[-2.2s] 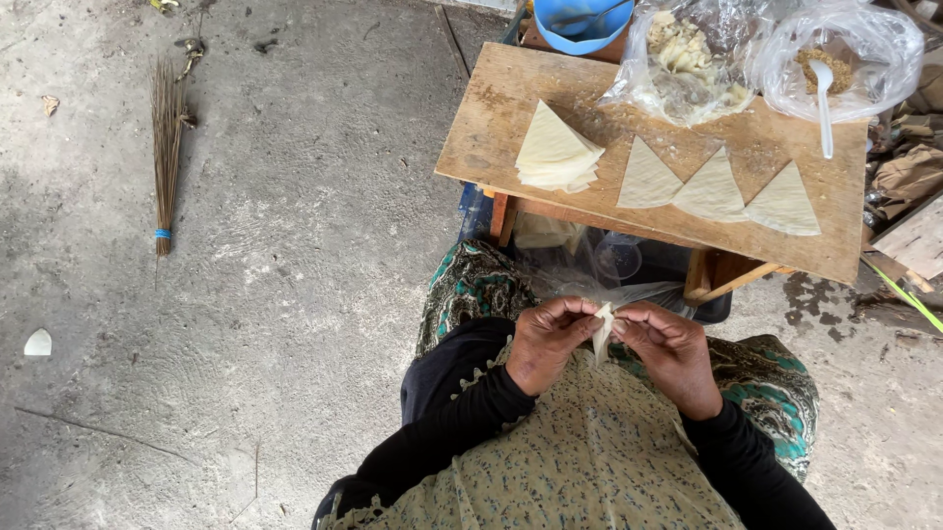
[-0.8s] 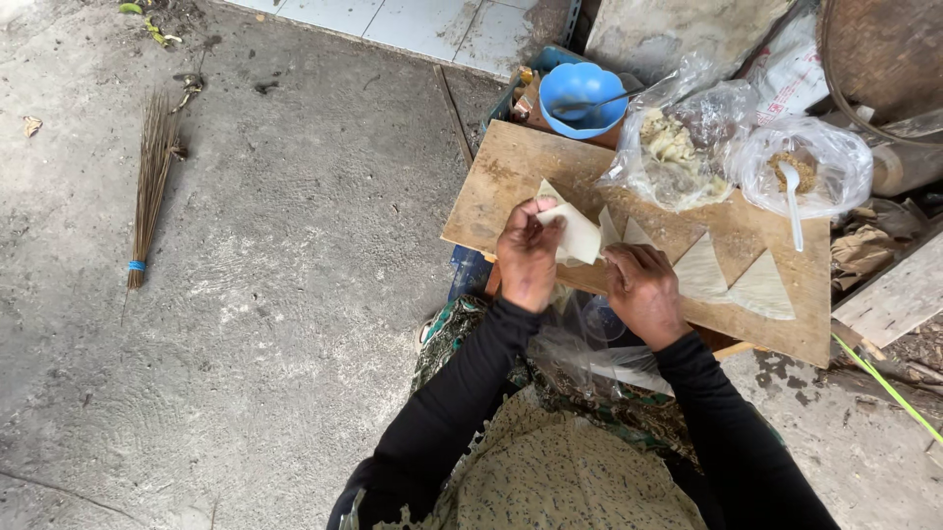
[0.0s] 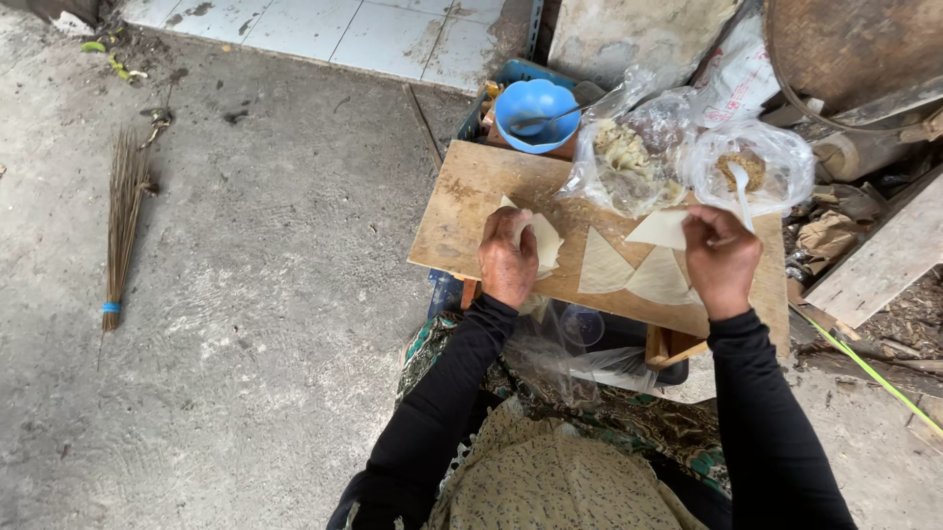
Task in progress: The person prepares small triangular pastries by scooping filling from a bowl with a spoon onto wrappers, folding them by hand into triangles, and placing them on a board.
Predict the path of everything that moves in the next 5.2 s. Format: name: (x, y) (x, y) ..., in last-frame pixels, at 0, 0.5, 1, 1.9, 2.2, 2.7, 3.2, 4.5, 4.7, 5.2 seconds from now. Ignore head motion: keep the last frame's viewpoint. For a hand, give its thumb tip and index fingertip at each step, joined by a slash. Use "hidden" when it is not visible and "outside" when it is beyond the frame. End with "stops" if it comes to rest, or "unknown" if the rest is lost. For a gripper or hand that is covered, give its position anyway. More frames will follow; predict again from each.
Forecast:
thin pale pastry wrapper: (660, 230) (631, 249) (629, 259) stops
left hand: (526, 228)/(524, 215) (547, 302)/(549, 295) (615, 274)/(601, 254) (619, 277)/(613, 261) (617, 275)/(606, 274) (617, 280)/(612, 269) (616, 282)/(612, 266) stops
right hand: (697, 215)/(693, 213) (631, 288)/(626, 268) (678, 235)/(672, 216) (654, 194)/(643, 173) (649, 195)/(636, 183) (684, 260)/(651, 238) (639, 260)/(627, 229) (671, 200)/(647, 191) (689, 252)/(660, 237) (684, 270)/(666, 250)

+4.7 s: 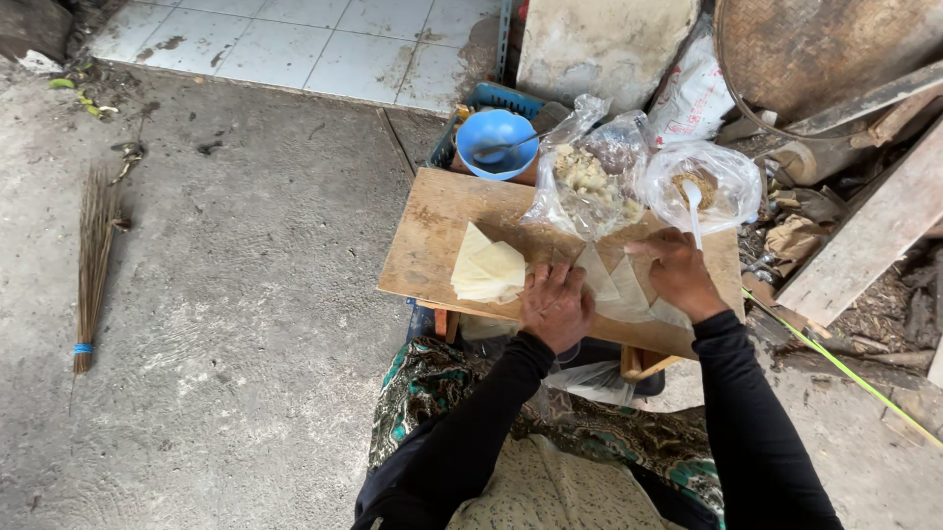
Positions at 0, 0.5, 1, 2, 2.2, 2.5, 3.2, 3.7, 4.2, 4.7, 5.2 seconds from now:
white plastic spoon: (694, 215) (694, 215) (694, 215) (694, 215) (694, 215) (705, 208) (721, 212) (724, 312) (727, 313) (718, 305) (669, 307)
right hand: (659, 261)/(629, 247) (655, 280)/(636, 260) (724, 298)/(700, 282) (682, 293)/(680, 292) (702, 248)/(714, 242) (714, 233)/(718, 217) (743, 239)/(744, 230) (755, 339)/(757, 324) (760, 341)/(763, 326) (759, 333)/(758, 320) (708, 330)/(708, 319)

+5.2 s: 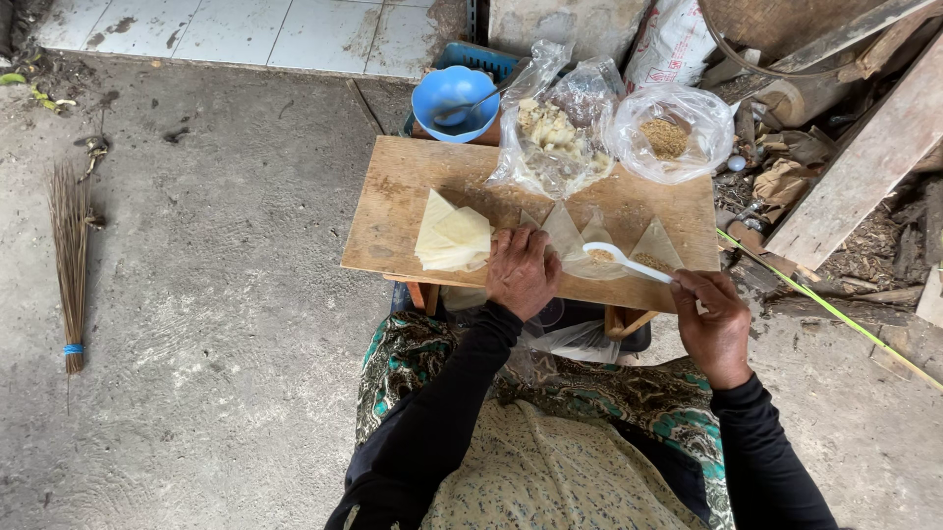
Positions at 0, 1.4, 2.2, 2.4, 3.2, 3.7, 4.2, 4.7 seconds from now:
white plastic spoon: (629, 264) (665, 186) (639, 206) (694, 156) (667, 172) stops
left hand: (552, 260)/(544, 240) (536, 250)/(529, 240) (533, 249)/(528, 242) (536, 248)/(531, 246) (541, 247)/(535, 246) (555, 241)/(551, 239) (545, 233)/(549, 222) (554, 242)/(556, 220)
right hand: (674, 285)/(673, 274) (714, 212)/(707, 203) (691, 234)/(687, 231) (725, 176)/(725, 170) (586, 253)/(592, 246) (581, 242)/(584, 239) (587, 242)/(585, 241) (579, 252)/(577, 247)

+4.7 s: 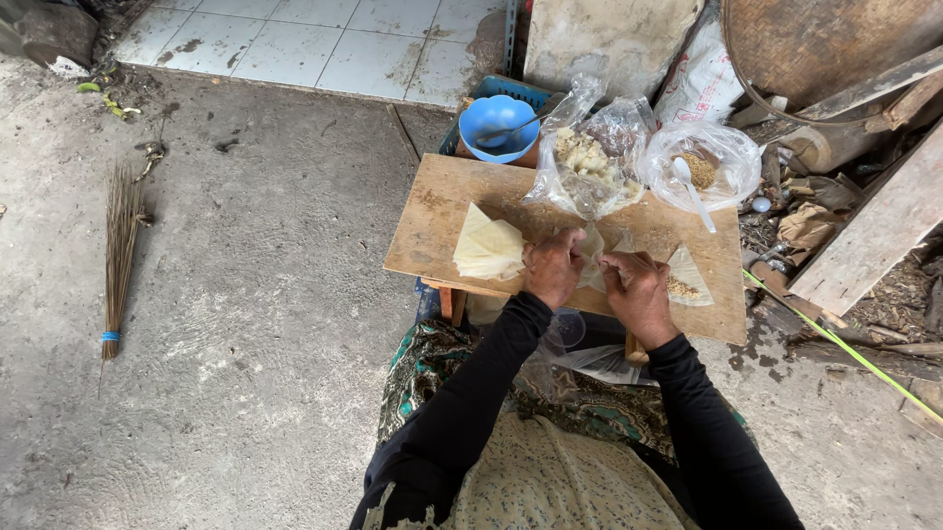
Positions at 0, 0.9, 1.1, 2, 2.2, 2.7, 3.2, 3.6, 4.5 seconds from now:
thin pale pastry wrapper: (591, 252) (592, 251) (588, 249) (587, 247) (590, 245) (591, 241) (587, 239) (589, 233) (583, 227)
left hand: (578, 258)/(581, 236) (591, 256)/(585, 253) (581, 257)/(580, 252) (571, 255)/(573, 248) (574, 248)/(582, 231) (574, 259)/(574, 249) (572, 243)/(573, 234) (572, 246)/(578, 229) (590, 279)/(582, 272)
right hand: (602, 266)/(601, 262) (604, 259)/(604, 253) (602, 263)/(592, 256) (597, 259)/(597, 253) (603, 248)/(595, 242) (596, 258)/(601, 227) (589, 256)/(591, 239) (593, 260)/(594, 238) (647, 285)/(652, 281)

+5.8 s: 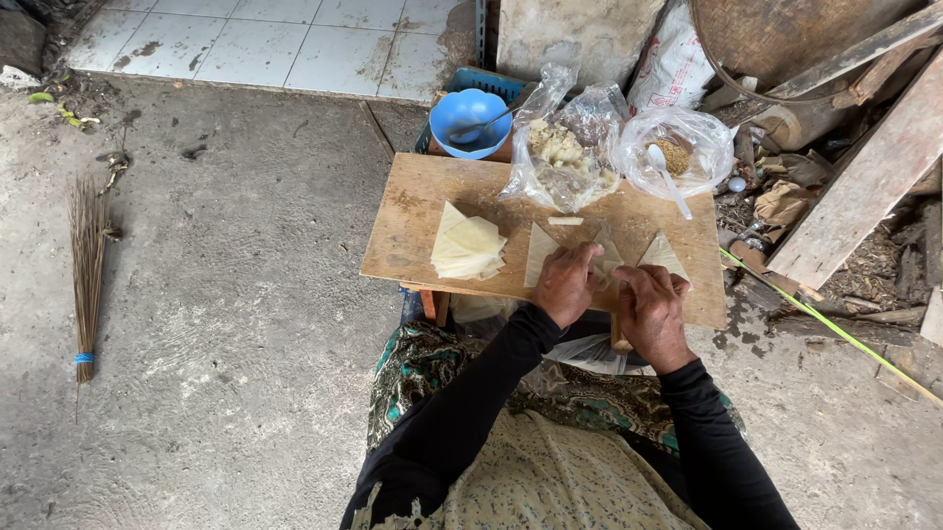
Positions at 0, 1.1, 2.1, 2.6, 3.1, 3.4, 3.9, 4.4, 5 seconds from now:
thin pale pastry wrapper: (607, 261) (610, 257) (607, 255) (607, 256) (605, 238) (605, 236) (607, 220) stops
thin pale pastry wrapper: (662, 258) (662, 258) (662, 258) (662, 258) (662, 258) (662, 258) (670, 259) (678, 259) (698, 266)
left hand: (593, 277)/(598, 252) (599, 268)/(596, 269) (586, 262)/(589, 257) (587, 262)/(593, 253) (590, 268)/(589, 243) (587, 256)/(589, 236) (569, 269)/(569, 251) (633, 276)/(616, 265) (632, 277)/(629, 270)
right hand: (626, 287)/(618, 275) (619, 273)/(616, 263) (619, 269)/(614, 262) (614, 273)/(611, 255) (604, 281)/(608, 248) (609, 259)/(617, 231) (625, 233)/(632, 209) (674, 279)/(679, 276) (681, 275)/(682, 277)

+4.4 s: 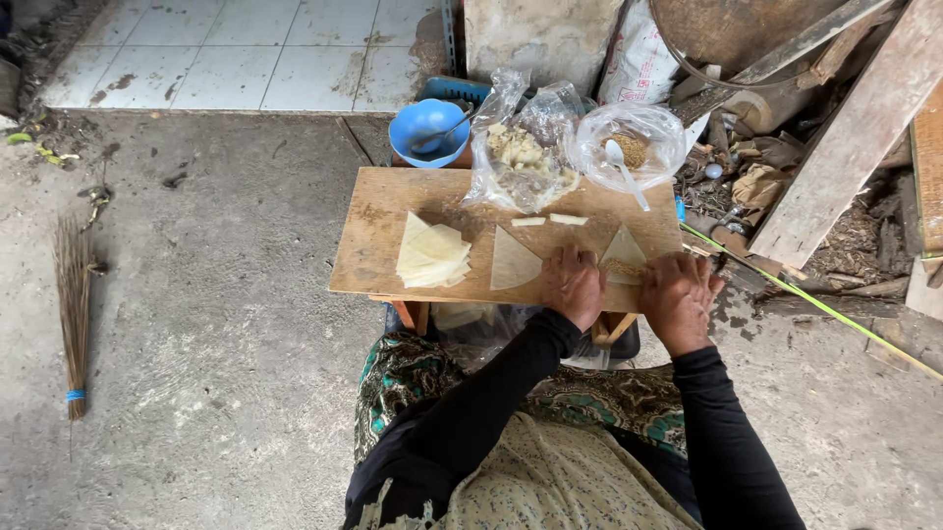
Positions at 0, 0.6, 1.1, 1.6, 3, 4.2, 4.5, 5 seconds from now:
thin pale pastry wrapper: (623, 258) (639, 262) (640, 262) (637, 260) (631, 259) (627, 252) (627, 246) (629, 235)
left hand: (605, 273)/(588, 263) (605, 274)/(601, 268) (605, 271)/(613, 246) (607, 273)/(606, 267) (612, 283)/(615, 268) (610, 258)/(610, 260) (601, 263)/(602, 261) (610, 264)/(610, 246)
right hand: (647, 272)/(652, 269) (653, 268)/(655, 269) (658, 272)/(660, 263) (651, 276)/(658, 275) (632, 275)/(632, 265) (631, 258)/(642, 255) (632, 268)/(637, 263) (631, 268)/(636, 252)

